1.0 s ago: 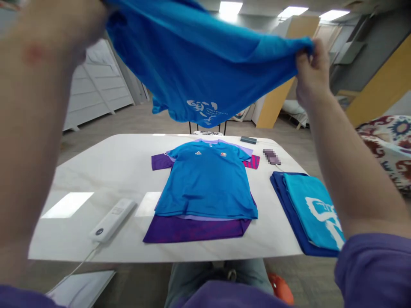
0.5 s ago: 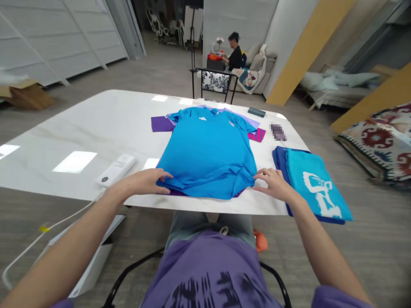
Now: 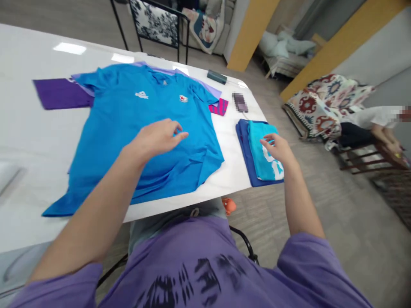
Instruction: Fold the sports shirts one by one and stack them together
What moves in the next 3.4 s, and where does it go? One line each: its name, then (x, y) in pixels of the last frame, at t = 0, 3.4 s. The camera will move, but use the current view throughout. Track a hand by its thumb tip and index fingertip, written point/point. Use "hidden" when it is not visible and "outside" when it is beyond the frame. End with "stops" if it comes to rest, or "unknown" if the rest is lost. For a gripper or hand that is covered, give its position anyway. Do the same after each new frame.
turquoise sports shirt: (265, 152) (149, 119)
left hand: (186, 135)/(178, 133) outside
right hand: (259, 143)/(262, 141) (198, 20)/(211, 32)

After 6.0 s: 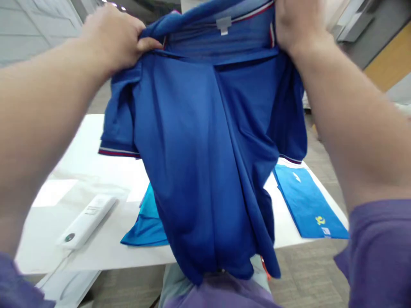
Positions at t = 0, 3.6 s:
blue polo with striped trim: (209, 145) (233, 145)
blue Yantai marathon shirt: (308, 204) (187, 183)
left hand: (163, 47)/(141, 44) (173, 121)/(162, 117)
right hand: outside (223, 114)/(226, 113)

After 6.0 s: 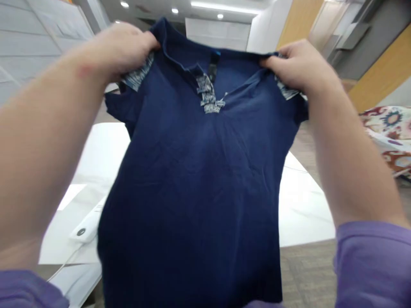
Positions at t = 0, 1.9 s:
navy shirt with patterned shoulders: (199, 175) (122, 161)
left hand: (151, 47)/(147, 69) (114, 143)/(109, 141)
right hand: (262, 62)/(273, 77) (130, 158)/(144, 149)

